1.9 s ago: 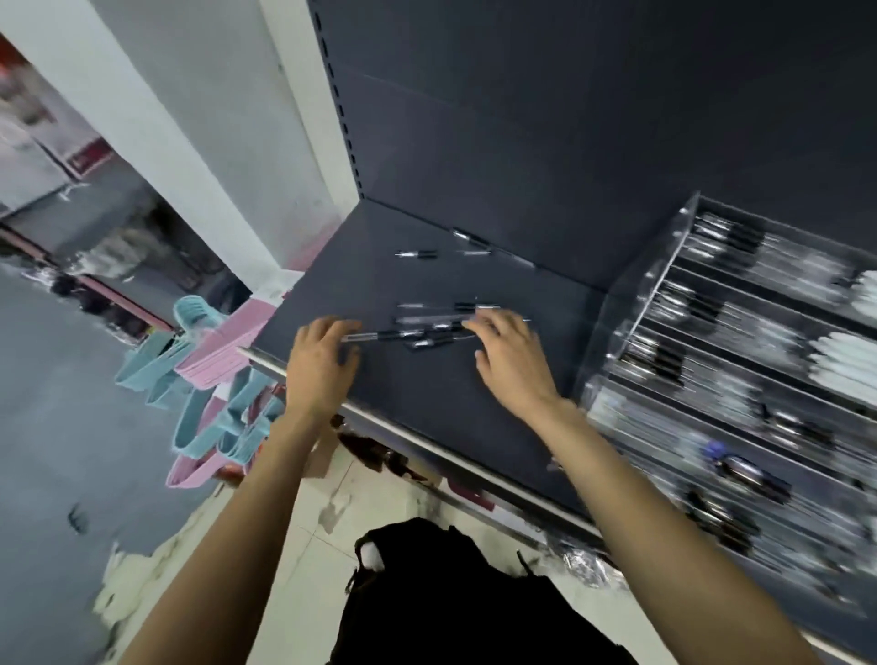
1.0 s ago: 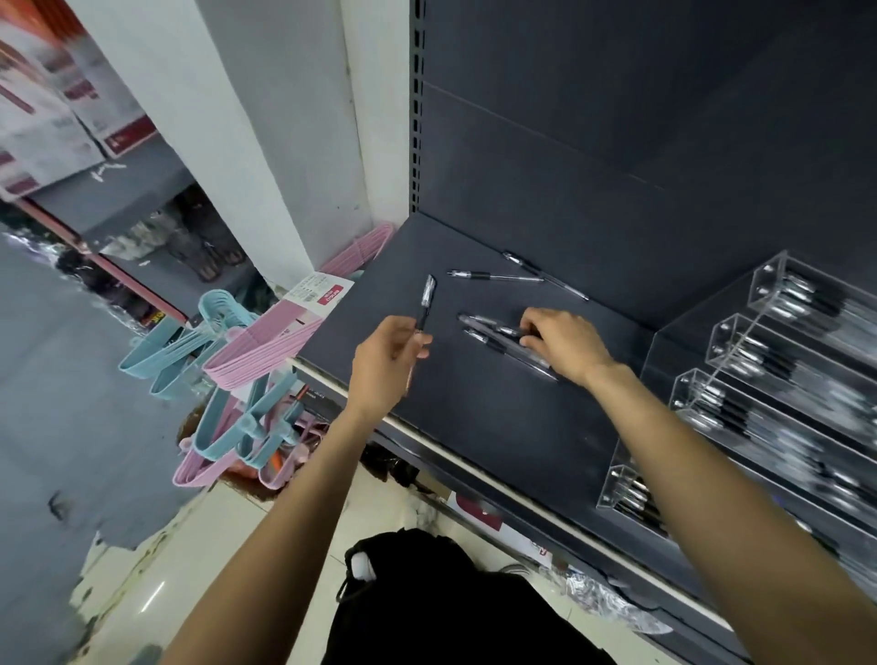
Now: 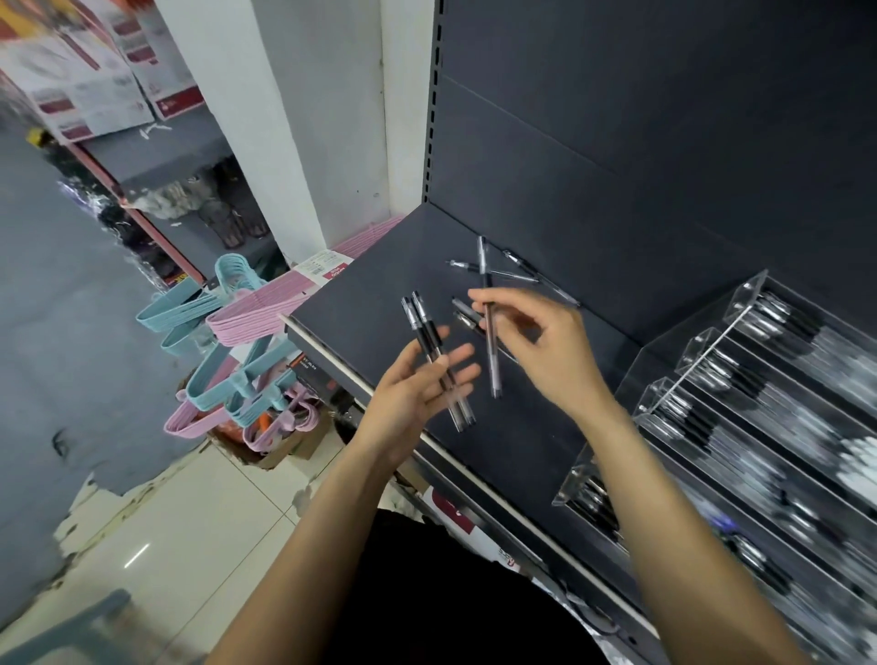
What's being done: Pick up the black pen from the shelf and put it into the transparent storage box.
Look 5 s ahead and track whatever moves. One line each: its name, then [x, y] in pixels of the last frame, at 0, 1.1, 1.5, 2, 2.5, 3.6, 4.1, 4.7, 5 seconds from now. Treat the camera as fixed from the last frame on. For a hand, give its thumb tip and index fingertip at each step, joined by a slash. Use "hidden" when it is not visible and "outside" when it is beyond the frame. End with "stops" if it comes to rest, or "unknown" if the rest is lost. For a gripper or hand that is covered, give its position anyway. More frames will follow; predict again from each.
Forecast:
black gel pen: [433, 363] [508, 387] [695, 567] [724, 588] [719, 575] [726, 579] outside [861, 542] [841, 532]
black gel pen: [489, 318] [526, 383] [718, 563] [829, 594] [826, 601] hidden hidden hidden hidden
black gel pen: [444, 358] [512, 385] [697, 560] [712, 568] [711, 559] [797, 585] hidden hidden hidden
left hand: [446, 359]/[451, 330] [528, 395]/[537, 371] [706, 569]/[714, 568] [731, 583]/[740, 587] [737, 576]/[732, 574] [745, 583]/[715, 543] [875, 590]/[850, 539] [813, 534]/[786, 500] [798, 528]/[781, 498]
right hand: [496, 315]/[472, 290] [548, 424]/[560, 418] [756, 615]/[758, 608] outside [858, 637]/[858, 634] [844, 628]/[846, 627] outside outside outside

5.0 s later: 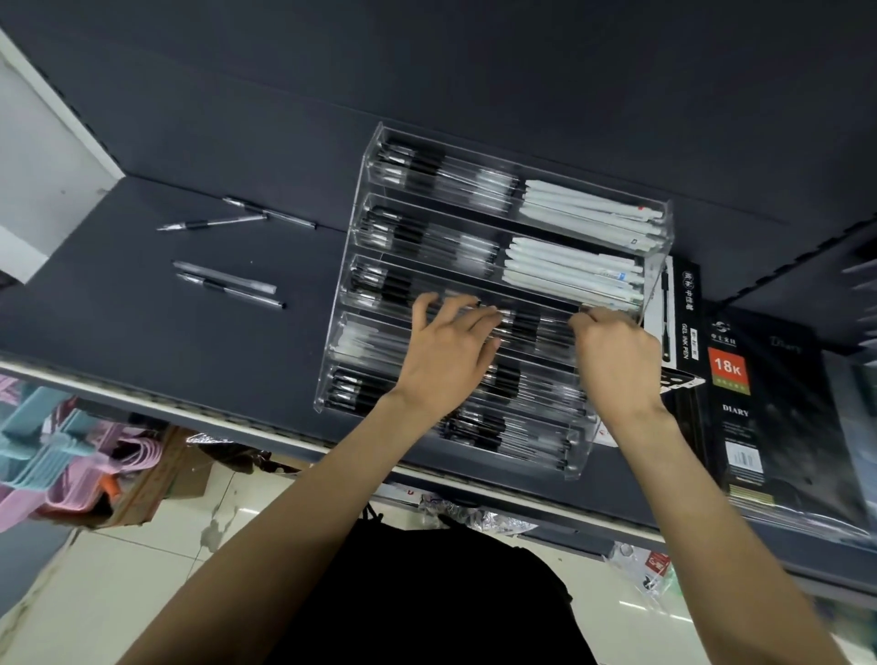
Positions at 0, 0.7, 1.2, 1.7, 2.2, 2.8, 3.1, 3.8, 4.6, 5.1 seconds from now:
black gel pen: [270, 213] [270, 213] [249, 208] [240, 250] [201, 307] [182, 335] [174, 347] [71, 301] [158, 318] [260, 331]
black gel pen: [212, 222] [212, 222] [212, 222] [210, 242] [159, 280] [153, 339] [142, 353] [82, 355] [137, 322] [235, 333]
black gel pen: [230, 291] [230, 291] [243, 302] [195, 302] [147, 292] [148, 343] [140, 357] [80, 360] [138, 328] [236, 337]
frosted white pen: [225, 278] [225, 278] [237, 292] [206, 295] [151, 325] [147, 377] [144, 388] [88, 382] [136, 342] [232, 344]
left hand: [493, 337]/[489, 321] [173, 309]/[187, 299] [207, 312]/[219, 291] [181, 302]/[185, 301] [157, 328]/[179, 310] [168, 379]/[179, 348] [167, 372]/[180, 355] [112, 366]/[118, 344] [139, 322]/[165, 297] [257, 340]/[278, 320]
right hand: [610, 362]/[587, 344] [240, 358]/[221, 347] [251, 229]/[258, 203] [241, 255]/[256, 250] [173, 312]/[182, 312] [144, 331]/[161, 324] [127, 337]/[144, 330] [134, 307]/[124, 302] [173, 356]/[175, 351] [294, 387]/[297, 381]

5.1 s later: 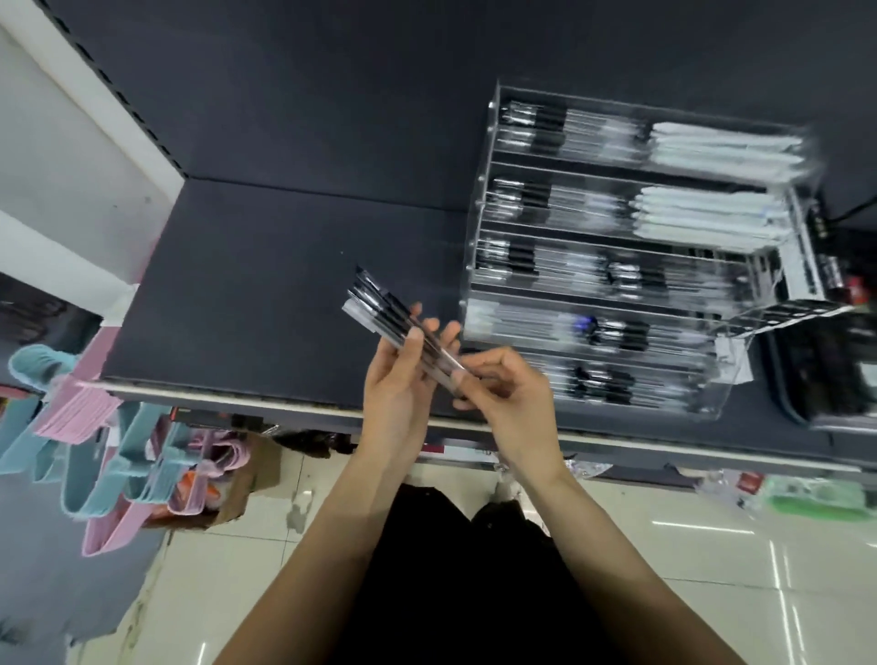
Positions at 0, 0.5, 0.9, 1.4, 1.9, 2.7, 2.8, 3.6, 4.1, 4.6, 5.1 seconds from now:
black gel pen: [408, 322] [598, 342] [673, 278] [663, 275] hidden hidden hidden hidden hidden hidden hidden
black gel pen: [403, 328] [608, 351] [622, 350] [625, 351] [650, 345] [709, 287] [709, 287] hidden hidden hidden hidden
black gel pen: [397, 332] [590, 356] [598, 353] [602, 355] [628, 348] [608, 345] [615, 345] [673, 280] [665, 280] hidden hidden
frosted white pen: [392, 339] [590, 368] [592, 360] [597, 366] [622, 357] [600, 354] [608, 351] [583, 362] [579, 362] [553, 335] [512, 318]
left hand: [418, 331]/[426, 308] [607, 358]/[624, 362] [599, 340]/[631, 350] [604, 344]/[620, 356] [643, 340]/[646, 319] [613, 333]/[622, 311] [620, 332]/[643, 335] [600, 345]/[596, 322] [588, 343]/[605, 330] [559, 351]/[532, 332] [456, 353]/[457, 314]
right hand: [454, 372]/[461, 366] [617, 379]/[624, 363] [733, 298]/[734, 299] [740, 280]/[716, 275] [652, 363]/[647, 345] [662, 337]/[653, 323] [638, 363]/[630, 345] [704, 278]/[690, 268] [683, 277]/[667, 252] [597, 361]/[595, 351] [570, 321]/[561, 320]

